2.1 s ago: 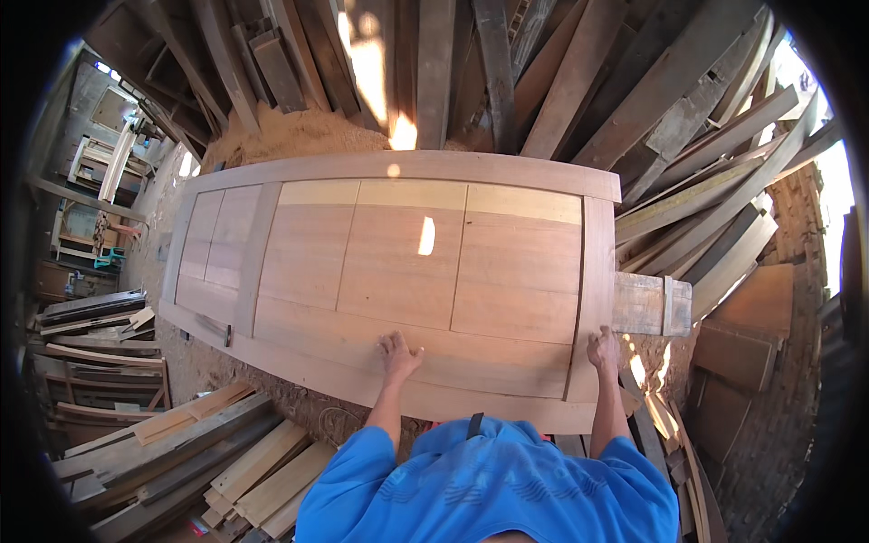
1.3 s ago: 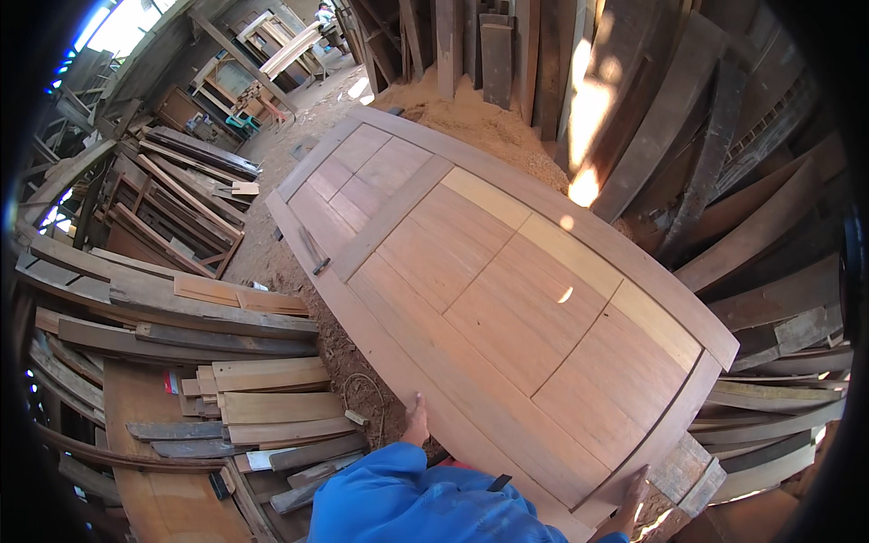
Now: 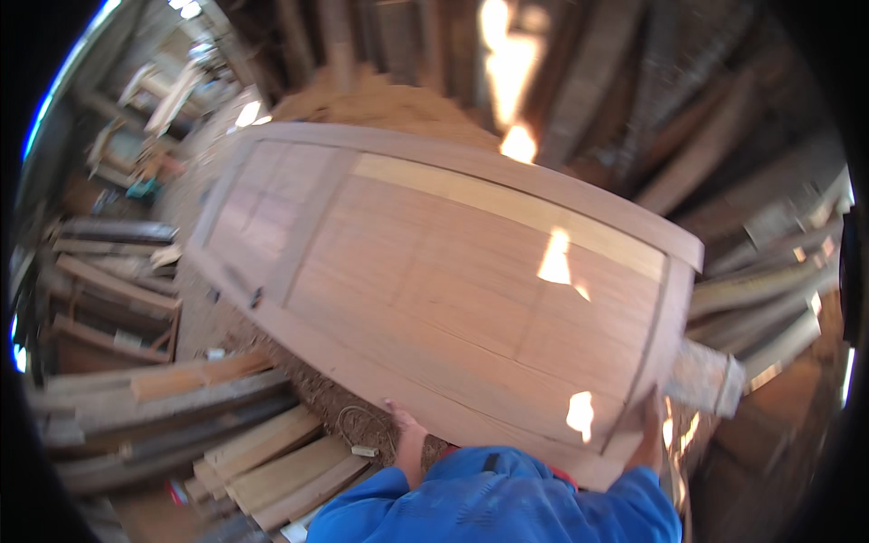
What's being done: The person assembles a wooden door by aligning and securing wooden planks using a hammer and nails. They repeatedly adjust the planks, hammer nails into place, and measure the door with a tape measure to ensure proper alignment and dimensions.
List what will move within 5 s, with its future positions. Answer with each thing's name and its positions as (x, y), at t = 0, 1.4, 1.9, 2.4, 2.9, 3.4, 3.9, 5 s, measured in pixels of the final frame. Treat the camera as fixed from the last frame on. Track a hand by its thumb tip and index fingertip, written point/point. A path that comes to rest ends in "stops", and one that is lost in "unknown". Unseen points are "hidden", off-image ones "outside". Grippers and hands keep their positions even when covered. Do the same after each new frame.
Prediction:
paneled wooden door: (414, 271) (393, 255) (412, 251) (374, 229) (377, 235) (385, 237) (393, 247) (393, 247)
left hand: (387, 401)/(405, 399) (387, 397)/(404, 393) (381, 399)/(404, 390) (337, 357)/(355, 359) (342, 357)/(357, 363) (452, 399)/(409, 404) (597, 313)/(566, 285) (604, 315)/(570, 286)
right hand: (649, 396)/(654, 385) (632, 385)/(624, 384) (632, 387)/(625, 397) (585, 351)/(576, 376) (581, 361)/(569, 380) (581, 346)/(588, 359) (651, 281)/(654, 283) (657, 129)/(671, 122)

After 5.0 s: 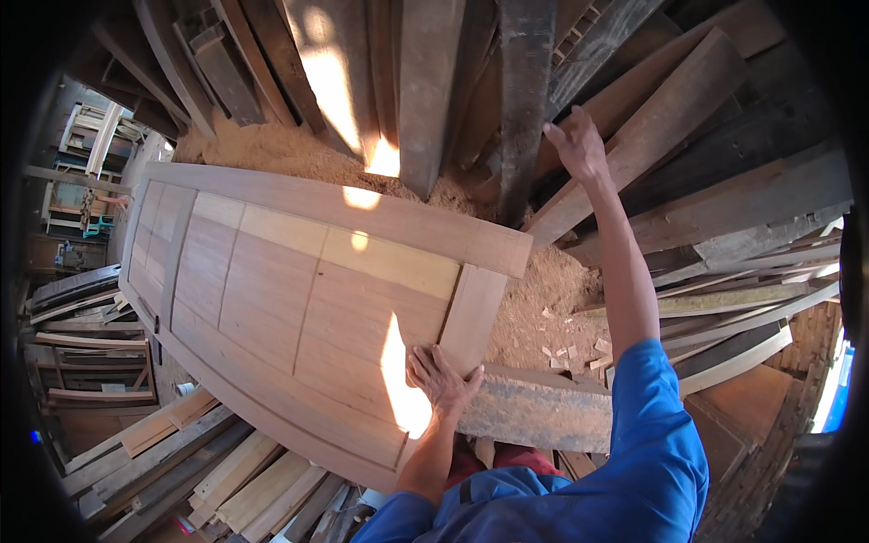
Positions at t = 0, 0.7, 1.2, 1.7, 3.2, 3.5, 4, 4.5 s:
dark weathered plank: (525, 81) (559, 76) (776, 312) (700, 525) (501, 420) (503, 415) (495, 410) (509, 395)
left hand: (480, 371)/(433, 346) (479, 371)/(432, 348) (480, 363)/(432, 339) (512, 448)/(490, 396) (450, 509)/(438, 499) (463, 509)/(455, 504) (460, 498)/(450, 500) (413, 481)/(420, 479)
right hand: (548, 127)/(579, 108) (545, 129)/(551, 108) unknown

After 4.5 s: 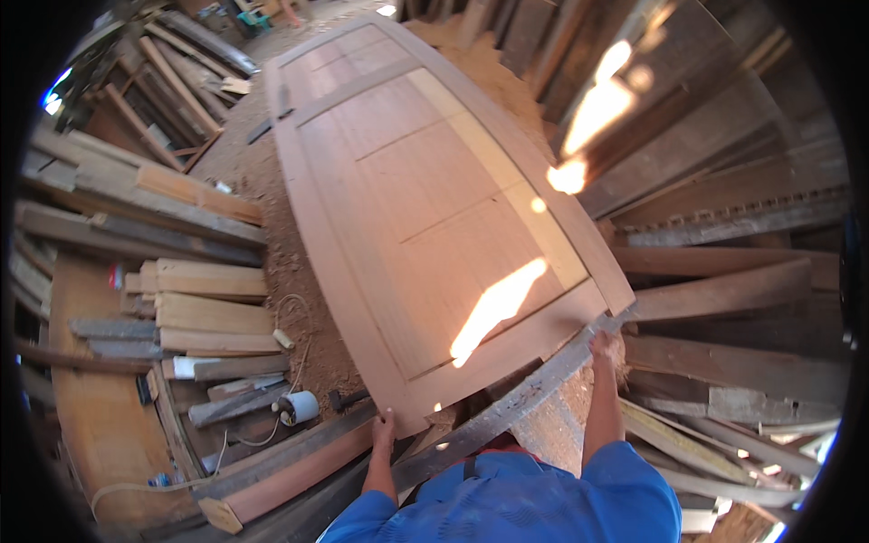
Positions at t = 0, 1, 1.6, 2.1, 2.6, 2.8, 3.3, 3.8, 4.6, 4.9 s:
paneled wooden door: (414, 183) (413, 180) (395, 178) (407, 166) (419, 204) stops
dark weathered plank: (523, 398) (533, 390) (533, 390) (533, 390) (520, 393) (519, 396) (514, 391) (517, 388) (487, 395) (491, 394)
left hand: (386, 412)/(385, 417) (376, 415)/(388, 415) (385, 427)/(393, 426) (373, 393)/(384, 394) (400, 420)/(384, 414) (416, 441)/(403, 436) (419, 431)/(406, 429) (445, 447)/(445, 414) (423, 443)/(432, 429) (422, 445)/(431, 430)
right hand: (593, 331)/(591, 334) (581, 319)/(583, 334) (591, 314)/(581, 327) (579, 288)/(566, 289) (603, 335)/(622, 335) (587, 369)/(584, 372) (568, 357)/(566, 359) (557, 360)/(556, 365) (500, 407)/(500, 410) (496, 405)/(503, 406)

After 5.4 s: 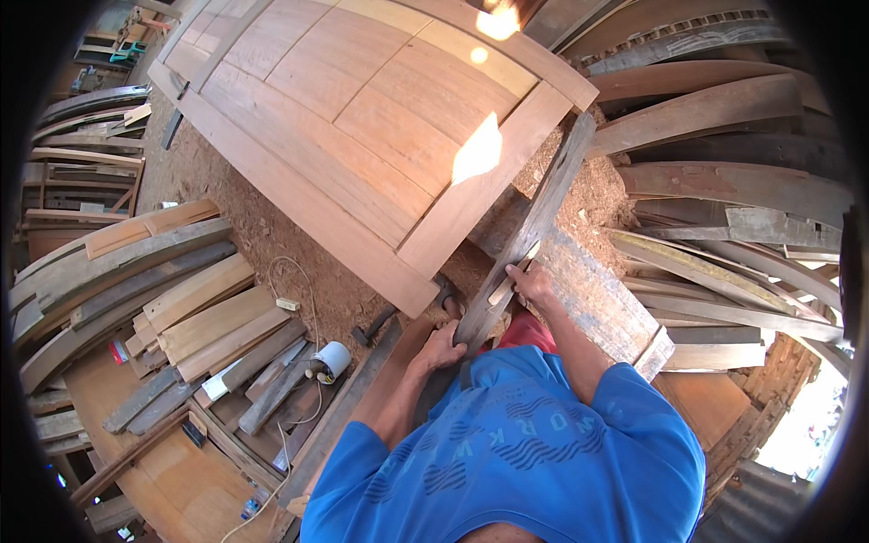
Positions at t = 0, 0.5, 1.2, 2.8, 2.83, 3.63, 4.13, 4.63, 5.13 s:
dark weathered plank: (513, 258) (521, 259) (520, 274) (529, 247) (528, 250) (489, 273) (507, 269) (524, 252) (527, 250)
small pale wood strip: (515, 274) (551, 266) hidden (582, 271) stops
left hand: (464, 347)/(463, 324) (468, 357)/(476, 320) (466, 358)/(479, 316) (484, 339)/(467, 293) (482, 341)/(465, 295) (438, 335)/(430, 292) (454, 346)/(438, 303) (478, 326)/(461, 289) (474, 337)/(471, 306)
right hand: (509, 269)/(518, 276) (549, 271)/(548, 266) (566, 246)/(568, 247) (559, 228)/(560, 236) (559, 232)/(560, 239) (517, 235)/(511, 217) (559, 244)/(562, 251) (564, 219)/(564, 226) (566, 210)/(565, 218)

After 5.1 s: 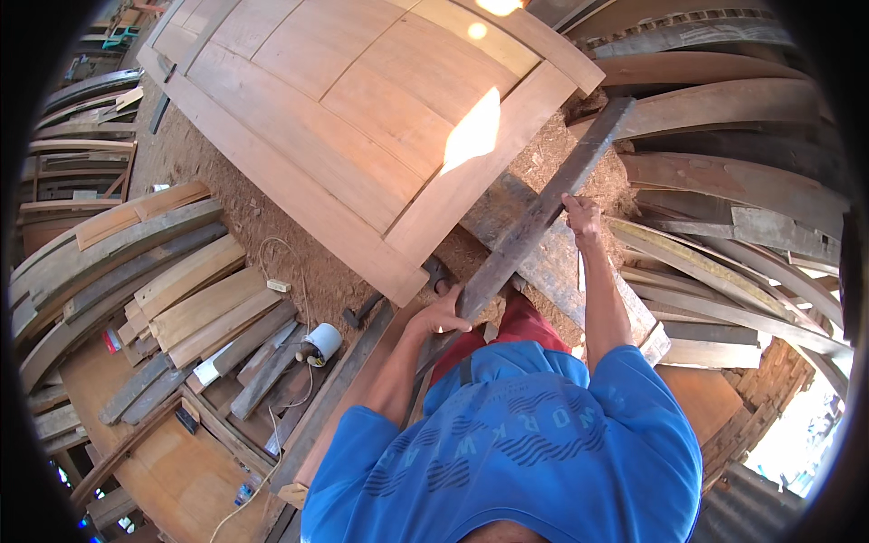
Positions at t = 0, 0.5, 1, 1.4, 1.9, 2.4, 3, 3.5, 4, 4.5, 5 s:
dark weathered plank: (523, 238) (508, 254) (499, 252) (413, 281) (327, 326) (136, 382) (177, 357) (223, 252) (67, 290) (74, 350) (74, 350)
left hand: (464, 326)/(463, 293) (446, 312)/(483, 322) (464, 314)/(486, 319) (461, 310)/(451, 301) (448, 320)/(436, 313) (407, 240)/(391, 237) (388, 251)/(364, 214) (357, 249)/(335, 215) (308, 234)/(287, 209) (275, 312)/(280, 316) (298, 307)/(305, 314)
right hand: (565, 196)/(564, 205) (515, 256)/(515, 256) (523, 250)/(527, 248) (533, 229)/(537, 215) (541, 230)/(531, 231) (496, 156)/(490, 160) (516, 223)/(515, 230) (483, 194)/(486, 196) (413, 190)/(437, 176) (412, 155)/(402, 157) (281, 136)/(294, 141)

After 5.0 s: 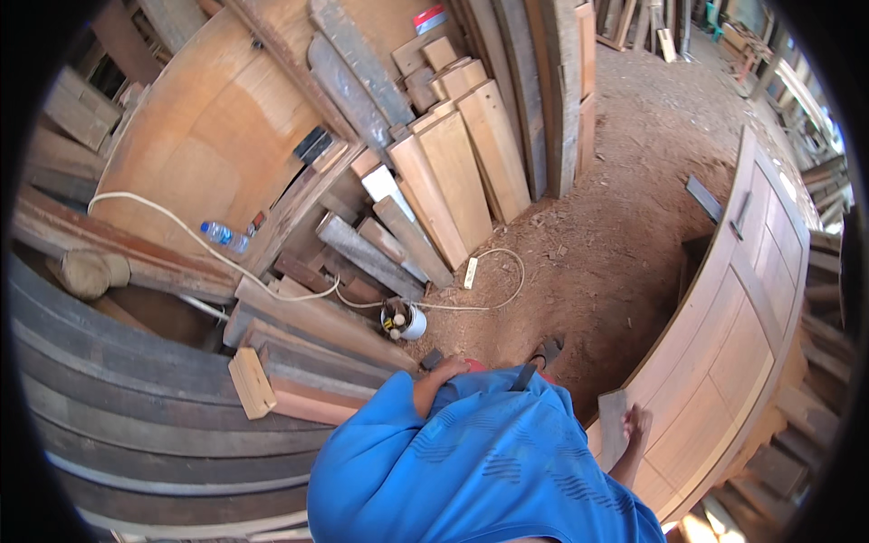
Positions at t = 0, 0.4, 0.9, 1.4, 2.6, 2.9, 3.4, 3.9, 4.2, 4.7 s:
yellow and black tape measure: (390, 324) (390, 324) (390, 324) (390, 324) (389, 336) (396, 337) (434, 313) (490, 277) (532, 278) (584, 311)
left hand: (469, 365)/(461, 372) (504, 353)/(495, 352) (457, 368)/(456, 375) (393, 333)/(392, 340) (387, 337)/(384, 349) (392, 336)/(384, 346) (457, 285)/(462, 289) (497, 269)/(502, 281) (528, 264)/(535, 284) (585, 300)/(580, 308)
right hand: (636, 403)/(626, 414) (621, 303)/(620, 312) (564, 287)/(566, 296) (538, 336)/(550, 335) (528, 321)/(541, 309) (515, 337)/(529, 331) (441, 295)/(450, 266) (480, 275)/(499, 271) (534, 266)/(535, 273) (578, 308)/(589, 305)

